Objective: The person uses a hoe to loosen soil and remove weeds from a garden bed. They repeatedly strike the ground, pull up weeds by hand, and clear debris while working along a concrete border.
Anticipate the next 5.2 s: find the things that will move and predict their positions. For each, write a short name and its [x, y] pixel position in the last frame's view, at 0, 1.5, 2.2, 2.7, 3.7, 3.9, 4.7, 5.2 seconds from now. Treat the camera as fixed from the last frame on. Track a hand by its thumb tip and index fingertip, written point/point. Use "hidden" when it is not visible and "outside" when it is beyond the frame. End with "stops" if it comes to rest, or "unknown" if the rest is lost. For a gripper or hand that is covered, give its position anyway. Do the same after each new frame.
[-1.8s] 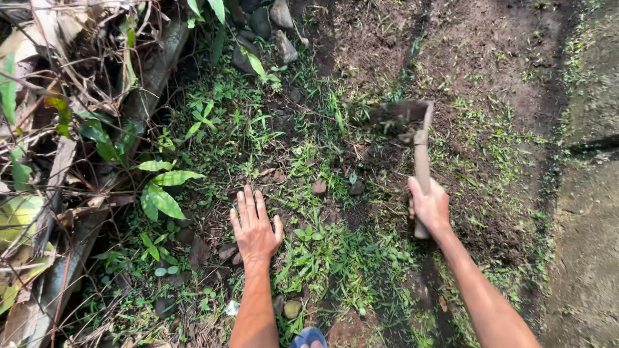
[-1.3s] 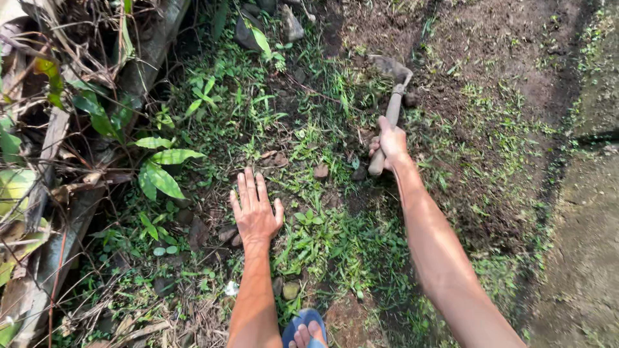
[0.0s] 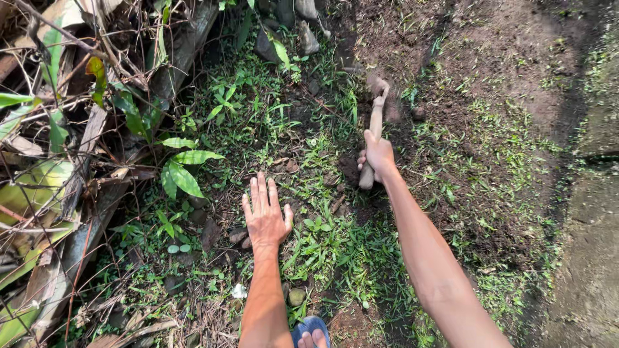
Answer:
wooden-handled hand hoe: [377, 116] [373, 144] [390, 122] [386, 200] [441, 112] [437, 136] [422, 146] [402, 214]
right hand: [364, 125]/[364, 139] [368, 164]/[371, 177] [385, 135]/[382, 155] [384, 227]/[385, 238] [431, 120]/[427, 135] [425, 150]/[425, 164] [402, 170]/[402, 176] [391, 239]/[392, 248]

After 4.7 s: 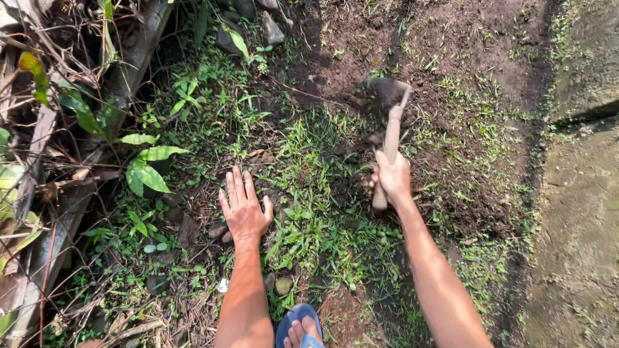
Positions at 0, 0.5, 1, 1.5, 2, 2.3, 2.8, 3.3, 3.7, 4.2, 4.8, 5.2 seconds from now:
wooden-handled hand hoe: [394, 126] [380, 195] [334, 127] [356, 191] [335, 120] [356, 179] [374, 138] [339, 159] [352, 136] [375, 121] [394, 154] [391, 142]
right hand: [377, 151]/[378, 158] [371, 221]/[374, 229] [329, 144]/[330, 159] [360, 217]/[364, 228] [329, 138]/[332, 152] [357, 205]/[358, 207] [366, 163]/[368, 171] [344, 186]/[348, 192] [345, 161]/[349, 169] [368, 147]/[372, 155] [390, 182]/[393, 191] [381, 165]/[384, 176]

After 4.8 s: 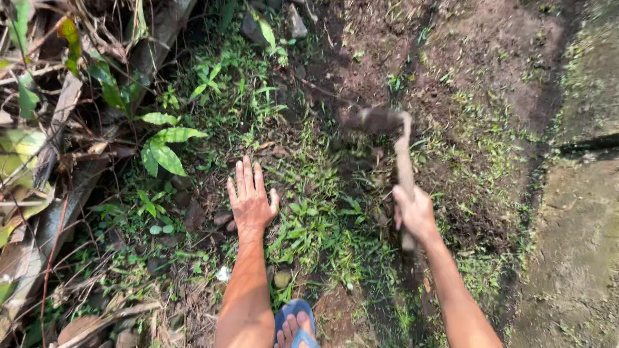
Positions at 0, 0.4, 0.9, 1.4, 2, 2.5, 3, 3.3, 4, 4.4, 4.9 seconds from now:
wooden-handled hand hoe: [403, 160] [401, 149] [407, 177] [435, 101] [433, 186] [429, 143] [427, 188] [428, 139] [418, 197] [454, 215] [449, 225]
left hand: [272, 190]/[254, 162] [271, 190]/[252, 163] [270, 191]/[253, 163] [270, 194]/[252, 166] [269, 192]/[252, 164] [269, 191]/[251, 164] [269, 191]/[252, 163] [270, 190]/[252, 163] [269, 190]/[251, 162] [358, 173]/[344, 148] [418, 165]/[409, 163]
right hand: [396, 188]/[398, 197] [388, 170]/[389, 181] [398, 208]/[401, 216] [418, 114]/[419, 122] [428, 216]/[432, 223] [415, 166]/[415, 175] [417, 217]/[424, 218] [413, 162]/[414, 170] [411, 231]/[423, 232] [444, 252]/[455, 249] [431, 264]/[438, 257]

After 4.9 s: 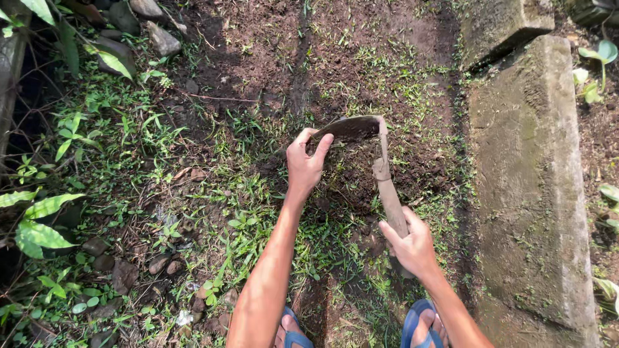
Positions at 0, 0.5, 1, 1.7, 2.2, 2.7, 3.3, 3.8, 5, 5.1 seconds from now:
wooden-handled hand hoe: [385, 182] [423, 187] [520, 168] [378, 227] [397, 231] [421, 204] [321, 109] [346, 164] [364, 140] [366, 118]
left hand: [330, 137]/[324, 138] [365, 139]/[354, 135] [424, 159]/[407, 132] [318, 180]/[324, 156] [278, 257]/[243, 243] [282, 267]/[255, 252] [284, 273]/[257, 256] stops
right hand: [381, 225]/[386, 216] [413, 232]/[414, 227] [509, 230]/[505, 219] [383, 270]/[370, 274] [390, 280]/[390, 268] [406, 244]/[408, 247] [326, 128]/[329, 145] [355, 197]/[358, 208] [367, 173]/[367, 182] [366, 154]/[365, 167]

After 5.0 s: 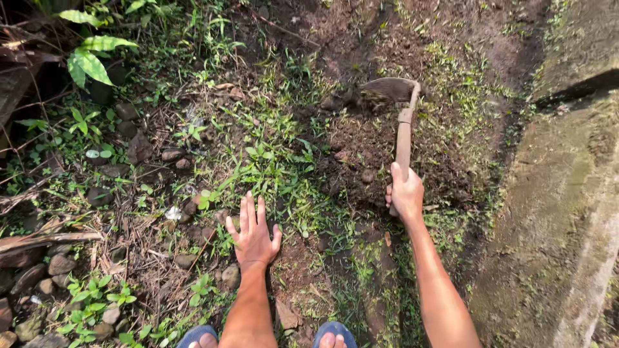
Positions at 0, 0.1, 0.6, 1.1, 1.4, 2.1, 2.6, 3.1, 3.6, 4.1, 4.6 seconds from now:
wooden-handled hand hoe: [404, 130] [416, 108] [370, 142] [360, 86] [363, 112] [338, 84] [331, 157] [324, 64] [311, 123] [326, 69] [316, 117]
right hand: [394, 163]/[391, 173] [401, 143]/[395, 156] [368, 174]/[366, 186] [355, 110]/[353, 126] [360, 141]/[360, 153] [334, 107]/[335, 123] [340, 195]/[343, 197] [323, 83]/[322, 104] [315, 158]/[319, 172] [324, 99]/[325, 116] [319, 150]/[323, 162]

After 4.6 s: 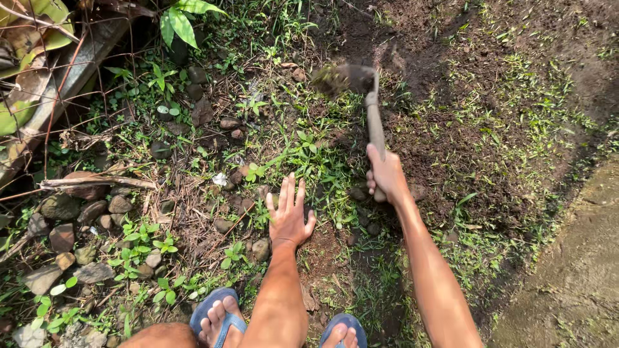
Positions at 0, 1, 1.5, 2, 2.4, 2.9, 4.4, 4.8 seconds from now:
wooden-handled hand hoe: [373, 113] [377, 114] [400, 131] [397, 86] [386, 158] [426, 98] [394, 150] [421, 93]
right hand: [369, 147]/[370, 160] [369, 147]/[369, 161] [400, 172]/[402, 184] [389, 116]/[389, 131] [382, 196]/[382, 206] [411, 124]/[405, 141] [391, 191]/[393, 205] [405, 120]/[403, 135]

